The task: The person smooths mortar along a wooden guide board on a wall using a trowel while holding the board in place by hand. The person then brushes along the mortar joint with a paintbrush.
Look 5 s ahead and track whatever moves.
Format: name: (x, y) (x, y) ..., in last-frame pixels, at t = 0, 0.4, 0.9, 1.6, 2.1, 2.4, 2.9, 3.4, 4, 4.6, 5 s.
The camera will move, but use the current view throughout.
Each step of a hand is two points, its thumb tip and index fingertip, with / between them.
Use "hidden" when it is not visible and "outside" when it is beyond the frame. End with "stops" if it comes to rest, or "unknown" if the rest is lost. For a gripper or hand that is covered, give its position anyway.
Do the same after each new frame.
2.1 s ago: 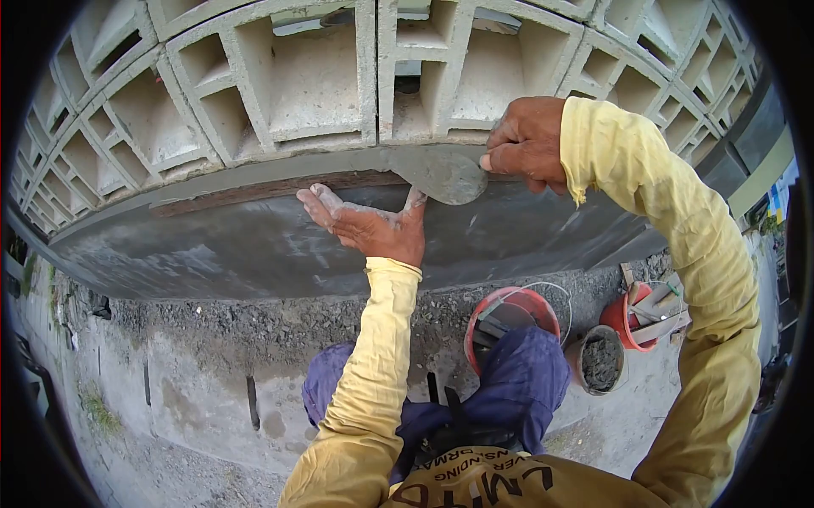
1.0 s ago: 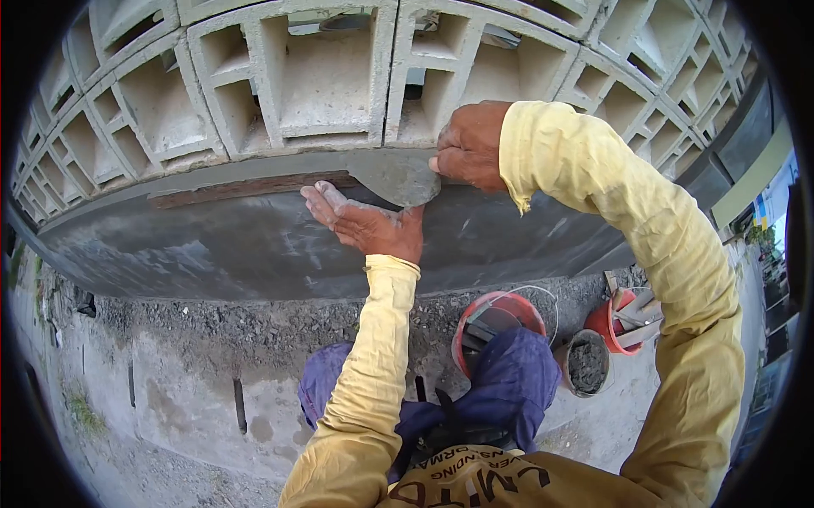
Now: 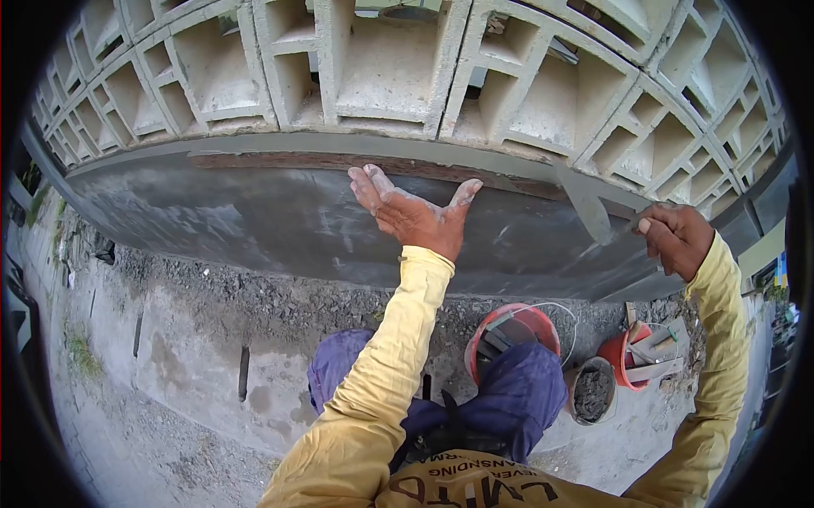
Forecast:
metal trowel with green handle: (600, 217) (415, 170) (562, 199) (447, 179) (410, 184) (402, 165) (531, 189) (638, 225) (606, 218) (675, 239) (639, 227)
left hand: (477, 185)/(368, 168) (470, 186)/(369, 169) (479, 186)/(373, 171) (472, 188)/(372, 169) (471, 190)/(372, 172) (474, 191)/(372, 172) (473, 187)/(378, 168) (473, 183)/(384, 167) (470, 182)/(390, 170) (475, 183)/(386, 167) (477, 183)/(383, 169)
right hand: (648, 222)/(646, 239) (463, 163)/(487, 168) (602, 199)/(613, 206) (504, 176)/(514, 178) (459, 169)/(479, 173) (443, 154)/(472, 158) (570, 185)/(579, 187) (667, 229)/(668, 231) (646, 226)/(642, 224) (695, 244)/(696, 247) (671, 233)/(667, 231)

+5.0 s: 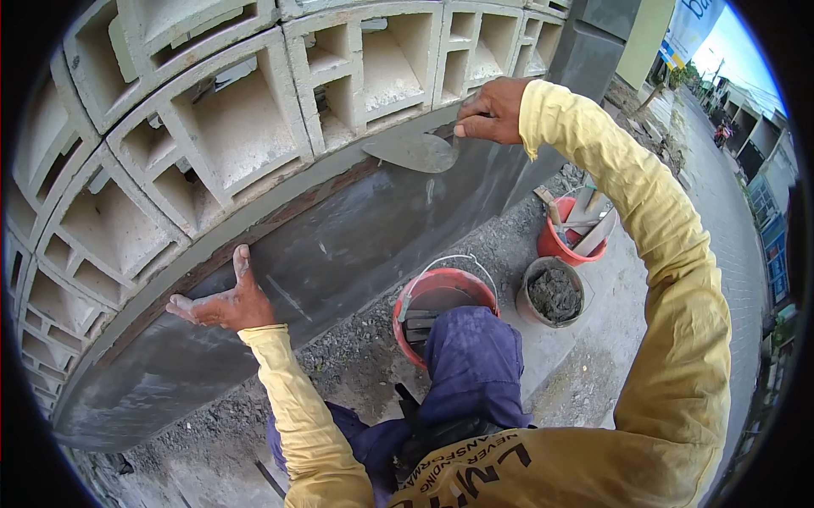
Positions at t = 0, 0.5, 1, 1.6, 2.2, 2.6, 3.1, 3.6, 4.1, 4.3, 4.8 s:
metal trowel with green handle: (425, 152) (502, 121) (435, 179) (418, 156) (429, 170) (432, 138) (599, 229) (545, 290) (562, 278) (553, 234) (462, 139)
left hand: (244, 247)/(176, 296) (244, 247)/(176, 294) (244, 246)/(175, 297) (242, 247)/(180, 292) (243, 249)/(179, 293) (243, 248)/(175, 294) (228, 266)/(177, 286) (184, 289)/(177, 262) (197, 281)/(181, 266) (239, 247)/(181, 290) (238, 251)/(174, 295)
right hand: (462, 129)/(468, 127) (531, 115)/(543, 124) (458, 197)/(442, 204) (466, 159)/(466, 140) (462, 146)/(465, 132) (461, 122)/(468, 105) (605, 243)/(605, 234) (551, 307)/(552, 302) (574, 289)/(571, 296) (568, 259)/(570, 257) (502, 140)/(515, 151)

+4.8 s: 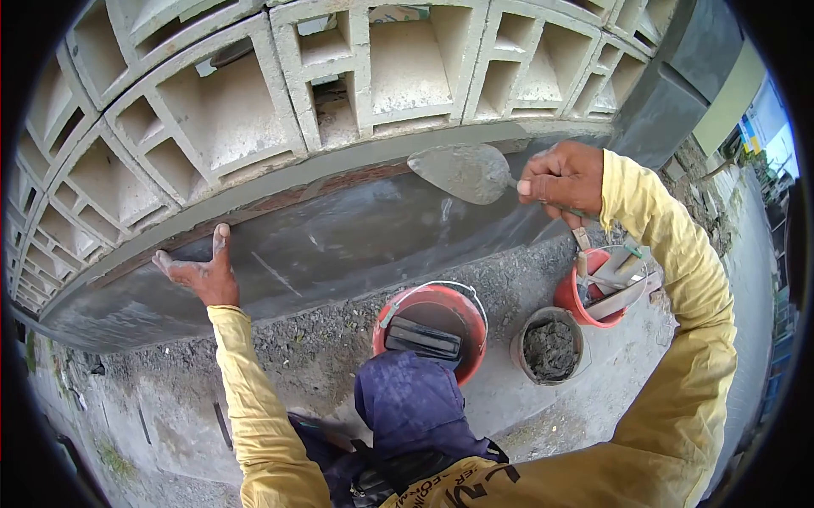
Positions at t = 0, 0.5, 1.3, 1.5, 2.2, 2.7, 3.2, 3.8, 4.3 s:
metal trowel with green handle: (474, 174) (460, 157) (425, 163) (483, 151) (564, 176) (556, 336) (540, 348) (576, 242) (536, 161)
left hand: (222, 227)/(159, 252) (223, 226)/(160, 251) (223, 226)/(159, 252) (224, 226)/(160, 251) (221, 224)/(160, 247) (202, 241)/(192, 219) (191, 242)/(190, 217) (221, 225)/(171, 240) (220, 223)/(164, 244)
right hand: (521, 190)/(538, 206) (490, 140)/(512, 161) (451, 139)/(481, 155) (510, 132)/(531, 150) (603, 182)/(608, 201) (572, 352)/(576, 347) (546, 363)/(546, 352) (583, 293)/(584, 292) (572, 170)/(578, 189)

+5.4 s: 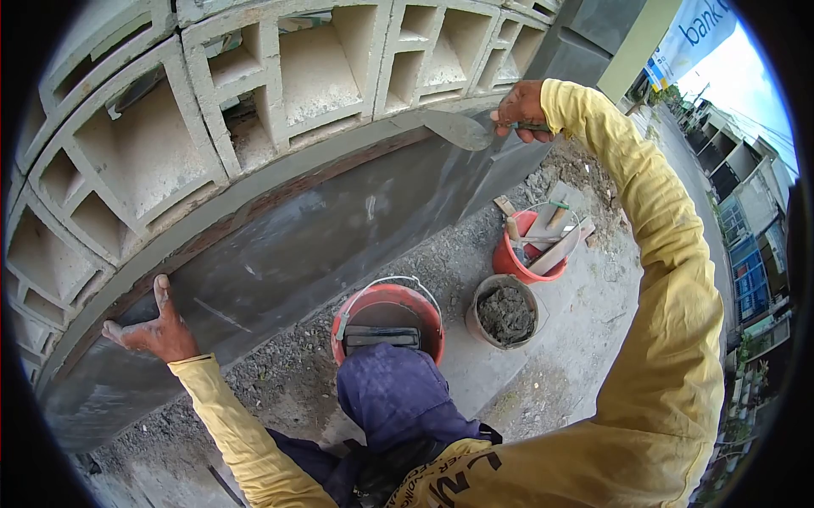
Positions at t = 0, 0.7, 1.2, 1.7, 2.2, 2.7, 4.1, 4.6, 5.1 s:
metal trowel with green handle: (467, 131) (472, 141) (441, 142) (318, 233) (458, 139) (398, 150) (240, 209) (261, 206) (265, 201)
right hand: (491, 119)/(504, 133) (496, 125)/(513, 152) (458, 124)/(478, 154) (349, 196)/(385, 228) (476, 123)/(494, 154) (412, 138)/(436, 173) (265, 186)/(302, 184) (288, 176)/(322, 179) (290, 164)/(329, 171)

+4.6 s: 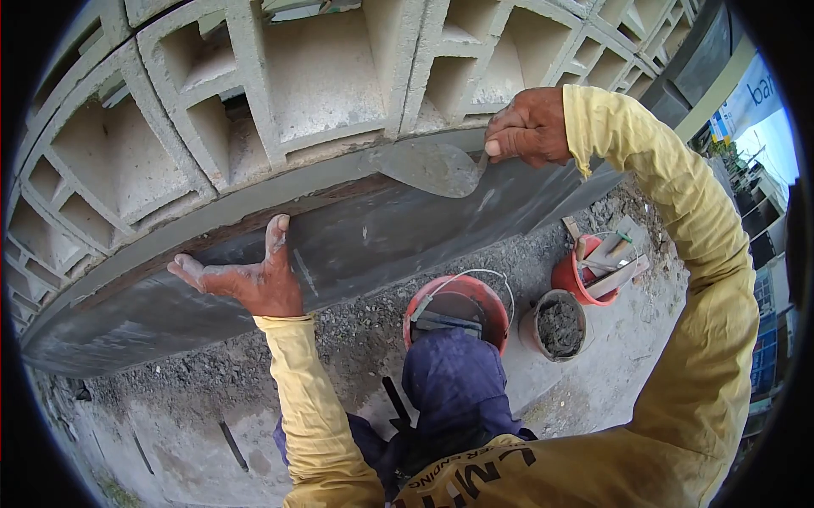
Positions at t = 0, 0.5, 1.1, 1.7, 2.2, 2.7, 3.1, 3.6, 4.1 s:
metal trowel with green handle: (441, 170) (450, 167) (566, 151) (416, 178) (562, 151) (318, 207) (535, 159) (232, 251) (476, 171)
right hand: (491, 151)/(506, 164) (500, 142)/(515, 159) (592, 145)/(600, 162) (461, 154)/(483, 155) (604, 153)/(608, 163) (369, 185)/(398, 172) (578, 152)/(589, 161) (281, 222)/(300, 198) (528, 161)/(536, 165)

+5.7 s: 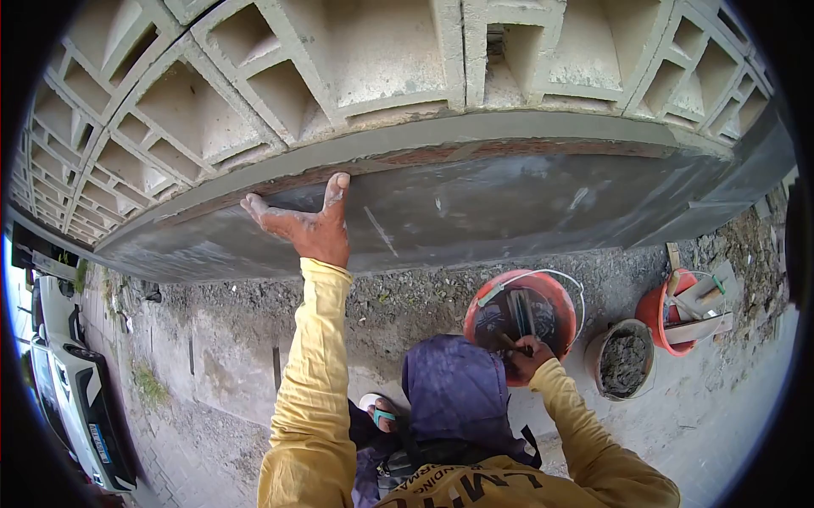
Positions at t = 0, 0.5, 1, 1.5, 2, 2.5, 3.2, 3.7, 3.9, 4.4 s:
wooden-handled paintbrush: (507, 342) (553, 400) (401, 375) (128, 236) (138, 230) (158, 222) (270, 178) (409, 144) (476, 139) (617, 142)
right hand: (511, 353)/(517, 347) (565, 415)/(557, 418) unknown

